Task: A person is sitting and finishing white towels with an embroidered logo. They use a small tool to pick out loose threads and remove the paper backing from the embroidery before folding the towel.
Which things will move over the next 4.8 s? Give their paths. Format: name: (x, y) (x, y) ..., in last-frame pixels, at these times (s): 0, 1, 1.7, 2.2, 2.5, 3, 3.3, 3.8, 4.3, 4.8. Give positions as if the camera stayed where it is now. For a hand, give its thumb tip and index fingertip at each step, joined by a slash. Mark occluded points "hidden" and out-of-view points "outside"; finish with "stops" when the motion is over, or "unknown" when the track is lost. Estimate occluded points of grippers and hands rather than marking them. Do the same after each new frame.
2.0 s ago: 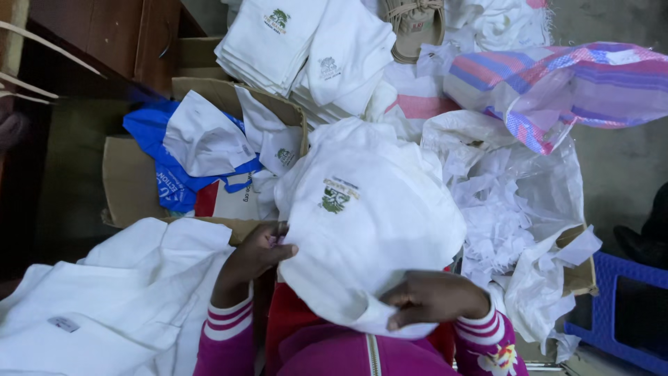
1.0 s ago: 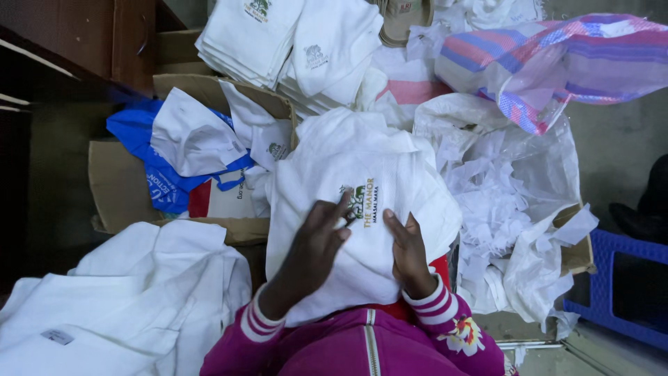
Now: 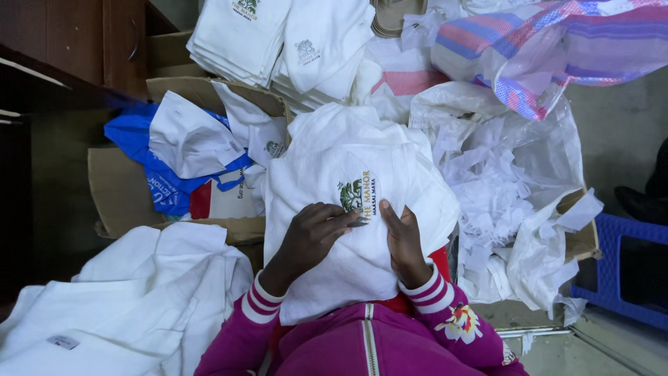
left hand: (351, 233)/(362, 218) (359, 239)/(362, 217) (359, 237)/(361, 216) (355, 231)/(366, 219) (353, 229)/(363, 221) (357, 225)/(365, 211) (361, 236)/(367, 228) stops
right hand: (380, 194)/(372, 198) (382, 204)/(387, 201) (387, 208)/(388, 195) (386, 208)/(387, 199) (388, 207)/(389, 195) (386, 208)/(389, 195) (385, 209)/(389, 199) (387, 210)/(391, 200) stops

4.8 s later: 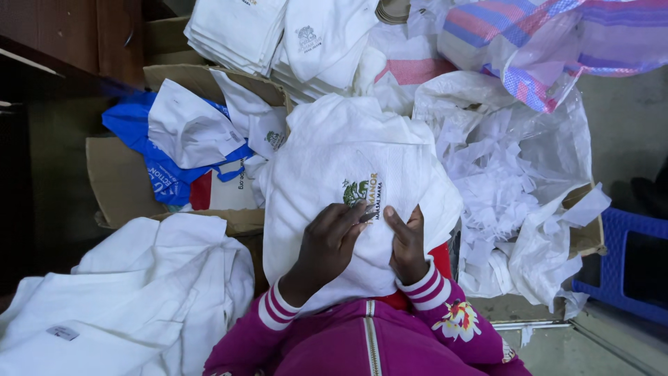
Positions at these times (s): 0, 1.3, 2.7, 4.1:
small thread snips: (364, 215) (360, 205) (347, 217) (346, 215)
left hand: (364, 229)/(369, 209) (359, 216)/(367, 209) (356, 231)/(348, 215) (352, 226)/(348, 214)
right hand: (388, 207)/(395, 197) (388, 215)/(390, 201) (406, 219)/(381, 204) (414, 224)/(385, 204)

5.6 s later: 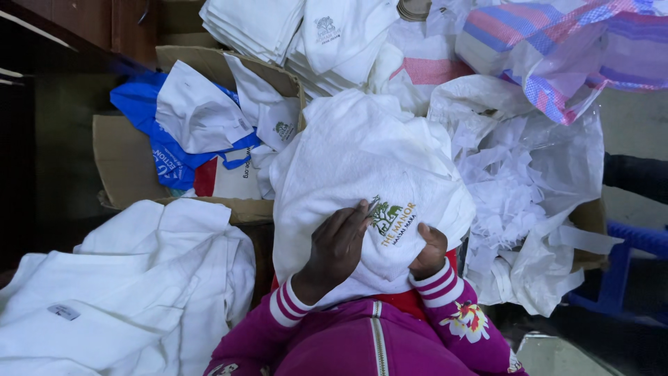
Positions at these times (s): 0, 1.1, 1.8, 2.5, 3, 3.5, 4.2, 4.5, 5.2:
small thread snips: (365, 211) (368, 212) (368, 211) (367, 211) (368, 209) (367, 209) (352, 203) (361, 200) (367, 205)
left hand: (373, 225)/(372, 209) (373, 230)/(370, 211) (369, 228)/(369, 210) (368, 227)/(370, 209) (371, 226)/(371, 205) (368, 224)/(371, 208) (355, 219)/(352, 199) (365, 220)/(371, 207) (371, 220)/(371, 202)

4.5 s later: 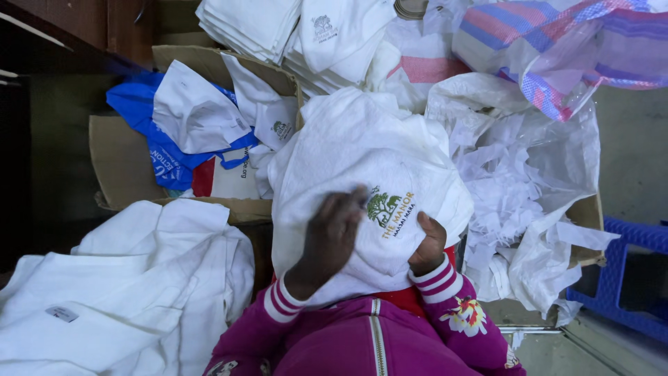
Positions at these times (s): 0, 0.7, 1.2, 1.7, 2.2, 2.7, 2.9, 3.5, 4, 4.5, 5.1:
small thread snips: (359, 197) (365, 202) (368, 214) (373, 214) (373, 216) (367, 210) stops
left hand: (363, 217)/(369, 204) (369, 216)/(369, 199) (375, 233)/(389, 216) (379, 231)/(392, 217) (378, 230)/(392, 217) (375, 228)/(382, 206) (374, 229)/(382, 206) (376, 230)/(385, 208) (378, 227)/(388, 212) (377, 227)/(383, 206) (377, 228)/(385, 206)
right hand: (424, 219)/(396, 199) (422, 215)/(395, 197) (412, 209)/(419, 180) (406, 211)/(412, 187) (410, 219)/(412, 196) (410, 220)/(408, 193) (415, 220)/(408, 200) (408, 219)/(400, 193) (411, 219)/(407, 198) (414, 228)/(416, 202) (410, 229)/(413, 201)

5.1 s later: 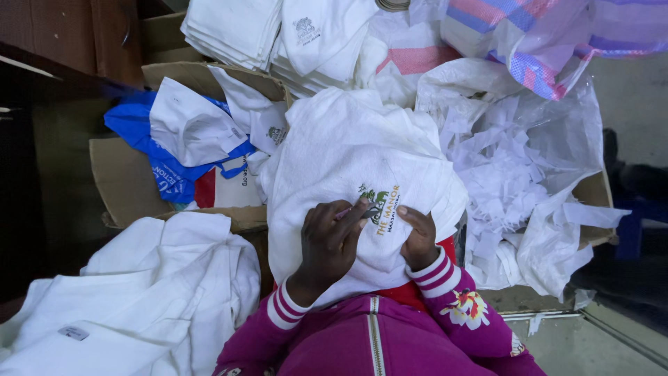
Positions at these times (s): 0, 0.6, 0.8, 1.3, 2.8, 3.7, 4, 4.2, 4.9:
small thread snips: (354, 209) (356, 210) (361, 213) (355, 209) (364, 202) (336, 237) (302, 195) (346, 220) (354, 219)
left hand: (363, 227)/(368, 205) (362, 226)/(368, 206) (361, 226)/(368, 206) (363, 225)/(371, 209) (380, 219)/(371, 185) (357, 242)/(374, 235) (318, 202)/(310, 175) (359, 231)/(350, 198) (357, 235)/(352, 210)
right hand: (407, 224)/(408, 196) (409, 226)/(407, 198) (409, 227)/(406, 199) (411, 229)/(405, 202) (418, 205)/(409, 181) (398, 209)/(392, 180) (405, 208)/(389, 185) (410, 210)/(390, 187) (416, 214)/(393, 188)

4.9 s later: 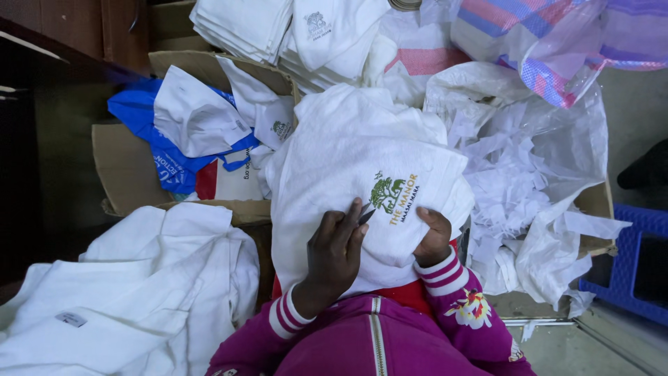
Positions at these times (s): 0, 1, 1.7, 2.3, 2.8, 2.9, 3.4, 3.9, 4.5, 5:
small thread snips: (362, 216) (362, 213) (381, 228) (384, 229) (385, 227) (381, 222) (386, 227) (384, 227) (385, 225) (380, 218)
left hand: (364, 233)/(360, 207) (363, 225)/(361, 204) (382, 245)/(381, 220) (385, 244)/(384, 221) (385, 243)/(385, 219) (381, 240)/(381, 216) (386, 243)/(386, 220) (384, 242)/(384, 219) (385, 241)/(385, 217) (380, 236)/(380, 211)
right hand: (424, 214)/(402, 188) (420, 213)/(393, 189) (408, 212)/(414, 175) (410, 211)/(418, 175) (411, 213)/(419, 177) (412, 216)/(420, 182) (412, 212)/(419, 174) (415, 214)/(423, 178) unknown

